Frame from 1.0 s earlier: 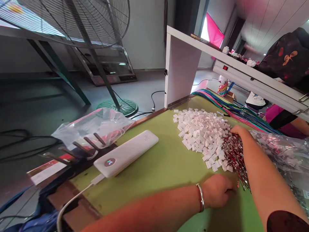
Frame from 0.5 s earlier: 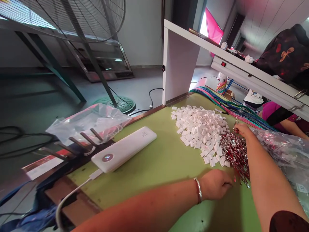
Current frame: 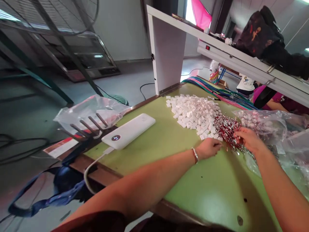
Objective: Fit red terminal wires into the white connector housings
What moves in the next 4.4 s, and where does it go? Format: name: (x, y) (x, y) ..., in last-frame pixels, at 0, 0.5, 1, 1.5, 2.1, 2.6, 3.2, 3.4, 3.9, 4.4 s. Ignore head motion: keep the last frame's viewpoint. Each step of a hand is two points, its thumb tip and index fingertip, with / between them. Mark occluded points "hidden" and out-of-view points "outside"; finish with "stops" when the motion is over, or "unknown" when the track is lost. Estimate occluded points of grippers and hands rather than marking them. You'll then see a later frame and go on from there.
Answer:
small bunch of red terminal wires: (228, 135) (234, 154) stops
single red terminal wire: hidden hidden hidden hidden hidden (233, 160) (238, 159) (239, 161) (237, 169) (227, 197)
small metal terminal piece: hidden hidden hidden hidden (265, 166) (249, 168) (245, 160) (243, 161) (240, 169) (237, 190)
left hand: (220, 147)/(222, 150) (221, 149)/(220, 150) (225, 147)/(219, 149) (221, 149)/(219, 152) (232, 160)/(235, 163) (232, 161)/(230, 163) (236, 160)/(235, 164) (237, 162)/(236, 166) (235, 169)/(233, 172) (234, 154)/(226, 150)

